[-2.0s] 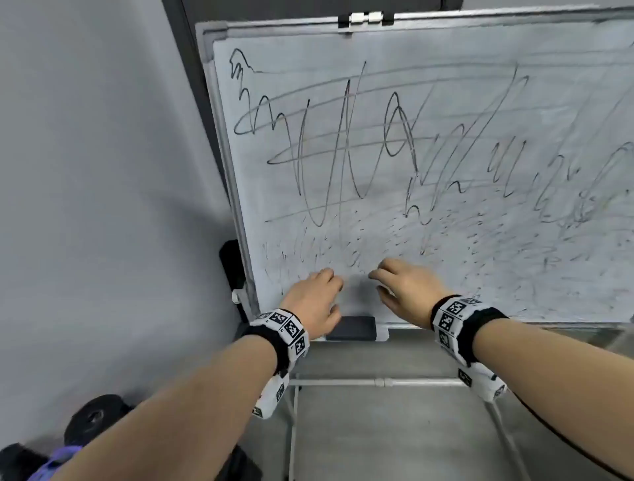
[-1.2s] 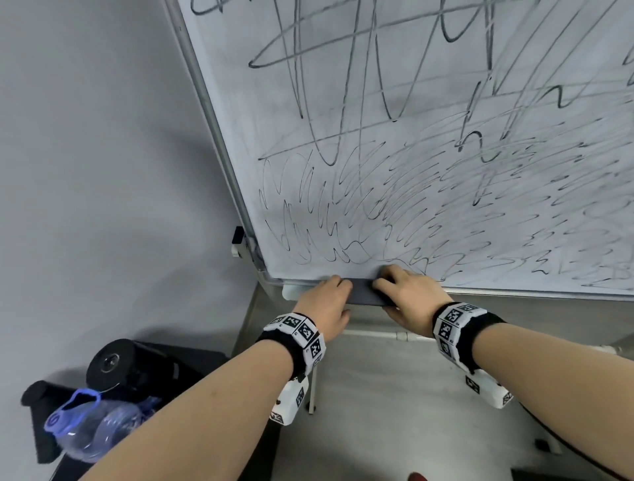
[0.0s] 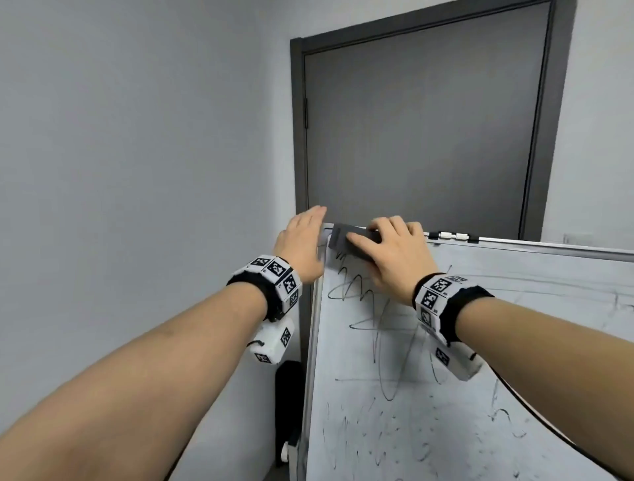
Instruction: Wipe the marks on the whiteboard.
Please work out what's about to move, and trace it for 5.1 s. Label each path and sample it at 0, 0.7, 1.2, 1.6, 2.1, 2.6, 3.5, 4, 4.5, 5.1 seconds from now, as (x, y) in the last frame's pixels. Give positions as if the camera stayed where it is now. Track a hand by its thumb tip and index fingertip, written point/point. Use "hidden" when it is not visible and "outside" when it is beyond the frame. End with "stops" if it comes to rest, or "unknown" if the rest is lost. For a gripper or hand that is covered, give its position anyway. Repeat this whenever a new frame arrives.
dark grey whiteboard eraser: (357, 241) (349, 270) (364, 303) (379, 385) (424, 310) (438, 288) (416, 270) (399, 284) (436, 310) (486, 351)
left hand: (311, 258)/(319, 208) (321, 261)/(336, 228) (320, 264)/(337, 223) (329, 262)/(343, 229) (378, 264)/(402, 228) (377, 269)/(396, 234) (393, 256)/(402, 230) (410, 228)/(398, 247) (450, 227)/(416, 238) (512, 239)/(482, 244)
right hand: (373, 263)/(355, 238) (371, 281)/(345, 264) (385, 311)/(360, 298) (404, 390)/(376, 383) (439, 323)/(418, 304) (453, 305)/(431, 286) (430, 293)/(412, 266) (417, 302)/(395, 278) (467, 326)/(430, 300) (521, 365)/(477, 345)

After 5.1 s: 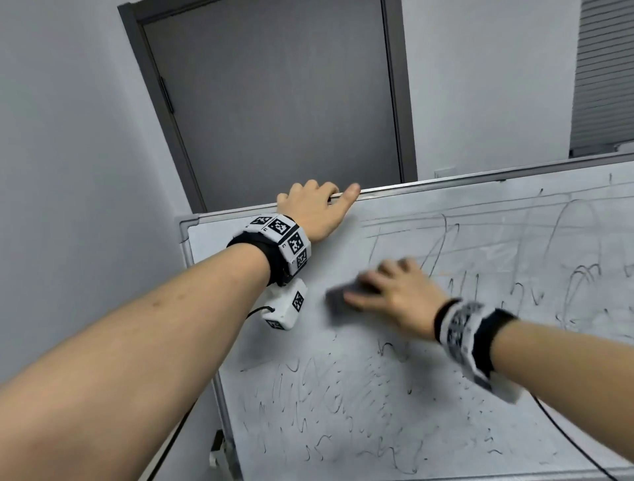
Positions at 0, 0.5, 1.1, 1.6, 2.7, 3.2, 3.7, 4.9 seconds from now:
dark grey whiteboard eraser: (351, 300) (344, 310) (383, 232) (396, 283) (435, 297) (448, 253) (447, 243) (498, 243)
left hand: (354, 189)/(338, 199) (358, 191)/(339, 200) (370, 185)/(335, 207) (376, 185)/(356, 202) (438, 177)/(401, 193) (438, 175)/(401, 195) (446, 178)/(405, 187) (482, 168)/(435, 193)
right hand: (384, 301)/(349, 295) (376, 309)/(342, 305) (407, 247)/(381, 226) (421, 292)/(396, 278) (463, 302)/(435, 294) (472, 264)/(447, 247) (457, 261)/(446, 234) (509, 257)/(501, 229)

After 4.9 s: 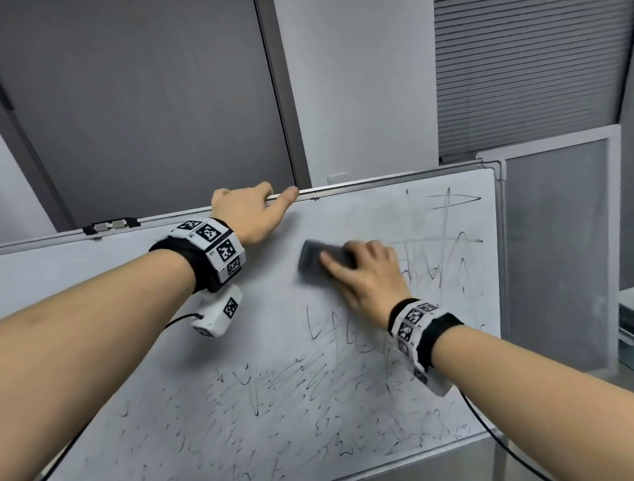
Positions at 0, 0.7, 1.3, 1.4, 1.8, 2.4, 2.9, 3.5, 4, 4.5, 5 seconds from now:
dark grey whiteboard eraser: (327, 261) (457, 199) (471, 208) (469, 208) (464, 234) (342, 231) (328, 271) (376, 327) (398, 289) (370, 314) (361, 311)
left hand: (295, 190)/(270, 213) (373, 171)/(339, 203) (375, 178)/(341, 203) (373, 180)/(341, 202) (331, 193)/(292, 216) (332, 195)/(293, 212) (327, 195)/(297, 207) (321, 194)/(293, 207) (378, 188)/(338, 198) (371, 190)/(330, 201) (372, 190)/(331, 201)
right hand: (339, 273)/(327, 248) (445, 213)/(466, 183) (458, 218)/(485, 194) (458, 219)/(484, 193) (453, 248)/(478, 226) (360, 251)/(350, 214) (351, 283)/(324, 262) (409, 334)/(374, 319) (397, 306)/(400, 274) (382, 328)/(367, 300) (378, 324)/(356, 298)

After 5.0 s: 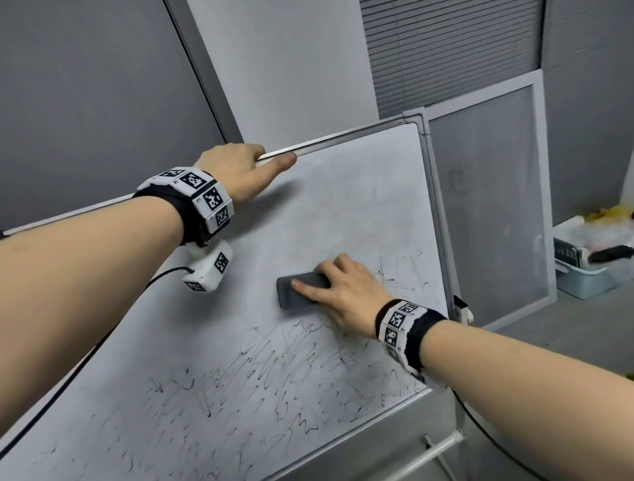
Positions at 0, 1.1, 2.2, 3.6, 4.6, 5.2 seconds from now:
dark grey whiteboard eraser: (303, 290) (377, 276) (265, 285) (163, 388) (119, 397) outside
left hand: (291, 160)/(253, 178) (322, 172)/(281, 155) (240, 189)/(200, 184) (121, 231)/(101, 212) outside outside
right hand: (324, 299)/(295, 277) (370, 290)/(388, 268) (283, 298)/(261, 273) (199, 386)/(159, 374) (146, 394)/(109, 386) outside

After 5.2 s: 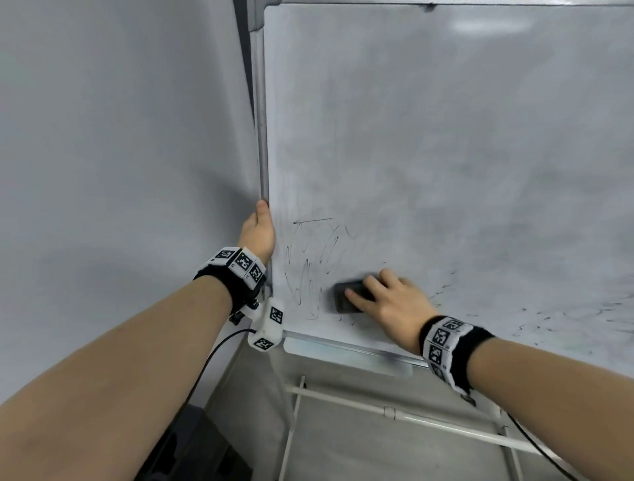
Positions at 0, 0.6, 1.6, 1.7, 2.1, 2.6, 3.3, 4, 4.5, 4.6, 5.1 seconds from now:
dark grey whiteboard eraser: (356, 296) (332, 305) (301, 309) (290, 258) (329, 342) (359, 349) (385, 260) (426, 236) (446, 267) (457, 245) (453, 368)
left hand: (259, 202)/(265, 211) (261, 204)/(270, 214) (256, 207)/(267, 216) (259, 203)/(274, 215) (257, 208)/(269, 217) (259, 212)/(268, 219) (257, 216)/(268, 225) (258, 212)/(275, 228) (264, 210)/(268, 223) stops
right hand: (381, 305)/(351, 284) (352, 306)/(325, 291) (314, 321)/(296, 304) (307, 273)/(291, 248) (353, 352)/(332, 341) (381, 360)/(357, 349) (415, 271)/(382, 253) (446, 253)/(422, 228) (479, 281)/(447, 260) (474, 262)/(454, 238) (482, 378)/(450, 366)

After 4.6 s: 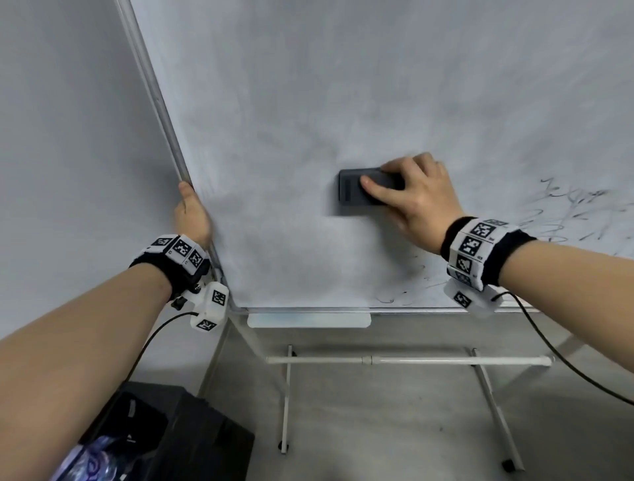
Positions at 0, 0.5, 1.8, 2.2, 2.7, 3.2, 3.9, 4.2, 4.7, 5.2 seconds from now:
dark grey whiteboard eraser: (369, 186) (394, 303) (425, 285) (436, 170) (435, 211) (488, 105) (476, 217) (469, 296) (459, 299) (460, 287)
left hand: (182, 183)/(196, 197) (185, 184)/(194, 198) (185, 182)/(198, 201) (184, 183)/(195, 204) (180, 173)/(196, 196) outside outside outside outside outside
right hand: (387, 200)/(364, 180) (418, 306)/(392, 302) (453, 296)/(425, 272) (450, 191)/(444, 153) (451, 225)/(439, 194) (492, 132)/(493, 82) (499, 232)/(482, 202) (496, 304)/(468, 286) (483, 308)/(454, 294) (489, 305)/(460, 278)

